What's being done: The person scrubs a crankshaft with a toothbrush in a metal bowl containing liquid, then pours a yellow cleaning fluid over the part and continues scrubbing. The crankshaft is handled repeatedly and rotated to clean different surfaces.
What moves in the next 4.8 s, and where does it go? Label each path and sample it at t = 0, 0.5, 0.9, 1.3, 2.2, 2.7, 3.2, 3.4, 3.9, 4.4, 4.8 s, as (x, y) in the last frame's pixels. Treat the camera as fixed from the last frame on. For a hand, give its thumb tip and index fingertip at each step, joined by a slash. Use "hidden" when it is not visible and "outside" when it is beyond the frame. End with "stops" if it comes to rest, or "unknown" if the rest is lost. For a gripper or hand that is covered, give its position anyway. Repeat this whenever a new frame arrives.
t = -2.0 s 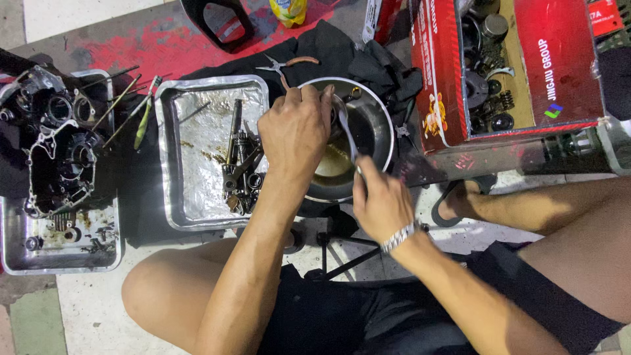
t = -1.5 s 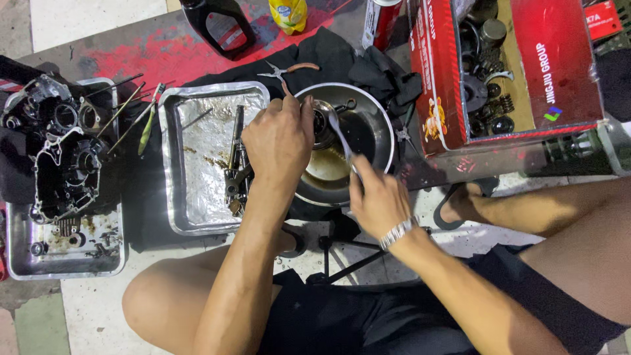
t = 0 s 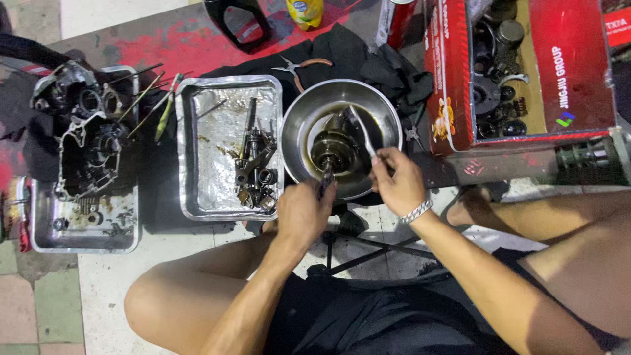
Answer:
metal crankshaft with connecting rod: (333, 150) (338, 151) (349, 153) (351, 159) (370, 150) (369, 150) (368, 148) stops
white toothbrush: (367, 138) (377, 145) (379, 147) (385, 148) (360, 168) (335, 176) (330, 177) (332, 166) (365, 153) (352, 160) (344, 163)
left hand: (334, 184)/(321, 198) (338, 193)/(326, 202) (300, 158)/(297, 148) (306, 157)/(301, 140) (318, 170)/(321, 166) (322, 162)/(323, 159) stops
right hand: (374, 159)/(375, 157) (384, 164)/(383, 166) (386, 162)/(391, 152) (392, 159)/(397, 153) (367, 185)/(366, 175) (341, 195)/(341, 184) (342, 200)/(338, 187) (351, 186)/(346, 174) (392, 167)/(382, 158) (380, 171)/(366, 163) (367, 176)/(356, 168)

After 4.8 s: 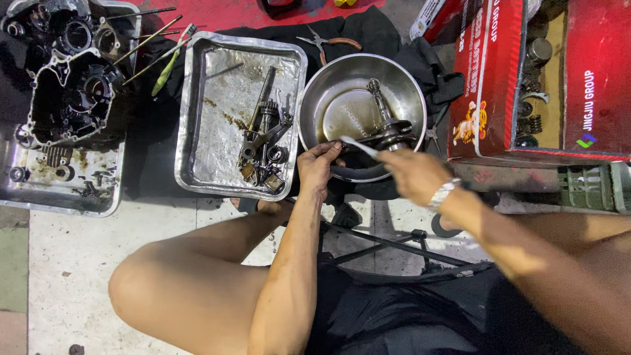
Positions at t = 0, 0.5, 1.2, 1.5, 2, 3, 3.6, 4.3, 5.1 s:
metal crankshaft with connecting rod: (393, 134) (391, 136) (396, 136) (394, 133) (390, 110) (385, 112) (384, 108) (386, 110) (405, 109)
white toothbrush: (367, 149) (368, 155) (423, 162) (406, 169) (385, 163) (388, 161) (384, 147) (395, 147) (406, 136)
left hand: (340, 145)/(340, 143) (341, 145)/(341, 143) (359, 142)/(350, 132) (360, 141)/(351, 141) (376, 148)/(373, 146) (376, 144)/(379, 146) (369, 143)/(373, 143) (367, 143)/(373, 144) (390, 108)/(385, 97)
right hand: (389, 166)/(378, 156) (380, 181)/(375, 167) (424, 187)/(429, 176) (410, 193)/(413, 181) (386, 190)/(388, 183) (389, 188)/(391, 178) (386, 171)/(386, 165) (399, 174)/(398, 163) (407, 164)/(411, 142)

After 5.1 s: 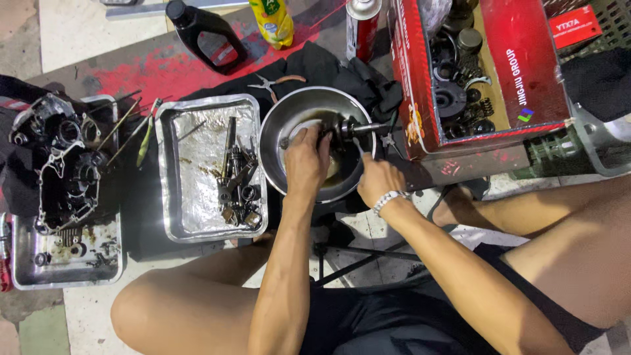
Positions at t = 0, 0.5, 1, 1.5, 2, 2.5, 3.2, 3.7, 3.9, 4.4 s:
metal crankshaft with connecting rod: (341, 132) (334, 144) (337, 146) (334, 151) (335, 155) (336, 149) (345, 147) (342, 150) stops
white toothbrush: (360, 152) (354, 172) (338, 162) (336, 144) (346, 166) (343, 166) (346, 164) (345, 171) (340, 161) (338, 165)
left hand: (327, 135)/(321, 127) (306, 117)/(306, 124) (310, 124)/(311, 126) (318, 132)/(316, 133) (319, 135)/(316, 133) (322, 138)/(316, 134) (328, 149)/(330, 147) (336, 157)/(329, 148) stops
right hand: (366, 177)/(366, 156) (363, 198)/(364, 187) (342, 182)/(343, 171) (344, 155)/(344, 150) (354, 179)/(355, 173) (347, 182)/(348, 176) (352, 189)/(352, 183) (355, 194)/(352, 178) (355, 187)/(353, 174) (355, 200)/(351, 181)

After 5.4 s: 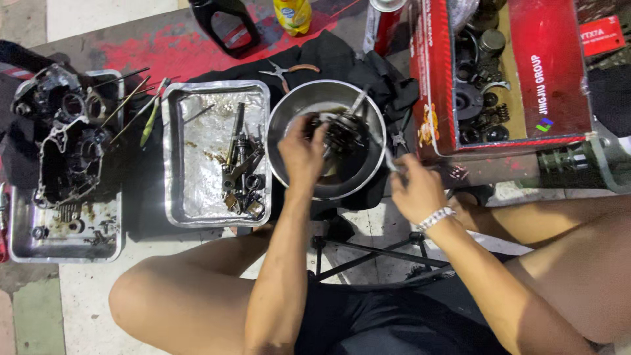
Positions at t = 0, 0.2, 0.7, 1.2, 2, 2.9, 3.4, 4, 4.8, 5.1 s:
metal crankshaft with connecting rod: (342, 130) (331, 127) (316, 130) (317, 128) (317, 128) (317, 128) (317, 128) (318, 135) (335, 155) (334, 150)
white toothbrush: (386, 153) (374, 161) (364, 156) (365, 154) (363, 137) (365, 134) (310, 126) stops
small metal ring: (288, 137) (288, 137) (288, 137) (301, 145) (326, 161) (329, 162) (328, 162) hidden hidden hidden
left hand: (326, 127)/(315, 115) (303, 123)/(296, 124) (302, 176)/(291, 169) (293, 141)/(294, 140) (319, 154)/(322, 150) (321, 165)/(325, 166) (319, 165)/(323, 166) (293, 149)/(297, 151) (312, 141)/(317, 139) (300, 134)/(306, 130)
right hand: (394, 172)/(396, 161) (379, 177)/(379, 167) (372, 173)/(374, 163) (372, 171)/(374, 162) (357, 166)/(354, 163) (373, 153)/(376, 138) (356, 167)/(357, 149) (357, 174)/(367, 171) (377, 189)/(390, 198) (381, 202)/(381, 195)

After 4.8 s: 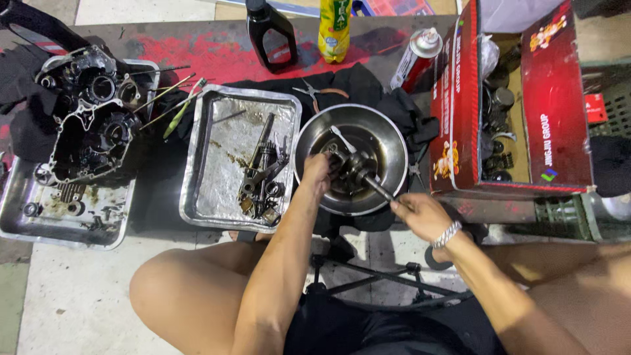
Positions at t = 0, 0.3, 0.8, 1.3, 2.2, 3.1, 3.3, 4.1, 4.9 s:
metal crankshaft with connecting rod: (355, 168) (360, 162) (373, 166) (356, 155) (341, 140) (352, 139) (354, 139) (362, 138) (351, 140)
left hand: (328, 152)/(332, 151) (328, 142)/(332, 140) (347, 151)/(349, 143) (322, 155)/(328, 149) (321, 131)/(316, 133) (348, 140)/(344, 117) (348, 144)/(343, 122) (351, 152)/(344, 127) (340, 156)/(336, 132)
right hand: (392, 206)/(400, 215) (391, 219)/(390, 212) (382, 212)/(384, 210) (399, 181)/(407, 177) (346, 136)/(351, 121) (351, 149)/(353, 117) (353, 149)/(356, 122) (369, 135)/(372, 120) (362, 144)/(362, 115)

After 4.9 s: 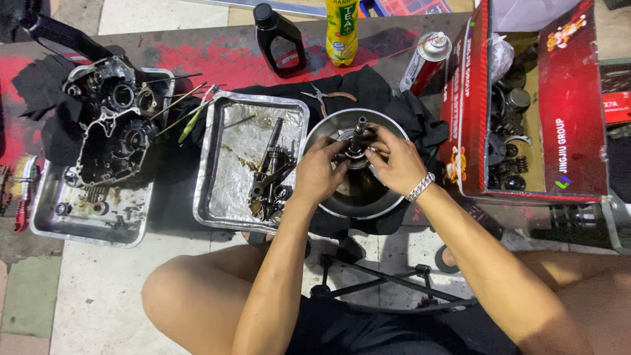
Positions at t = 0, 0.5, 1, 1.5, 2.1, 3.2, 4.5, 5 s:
metal crankshaft with connecting rod: (357, 150) (354, 152) (353, 154) (354, 156) (341, 161) (336, 166) (354, 165) (354, 163)
white toothbrush: (347, 140) (347, 140) (347, 140) (347, 140) (347, 140) (347, 140) (386, 178) (380, 166)
left hand: (346, 165)/(343, 142) (345, 166)/(343, 148) (349, 160)/(341, 144) (352, 163)/(336, 149) (276, 138)/(257, 123) (297, 168)/(290, 167) (337, 205)/(325, 207) (332, 182)/(319, 179)
right hand: (368, 153)/(368, 125) (366, 157)/(363, 140) (356, 171)/(358, 146) (356, 171)/(359, 148) (343, 176)/(350, 148) (346, 166)/(356, 144) (394, 196)/(400, 193) (396, 192)/(392, 175)

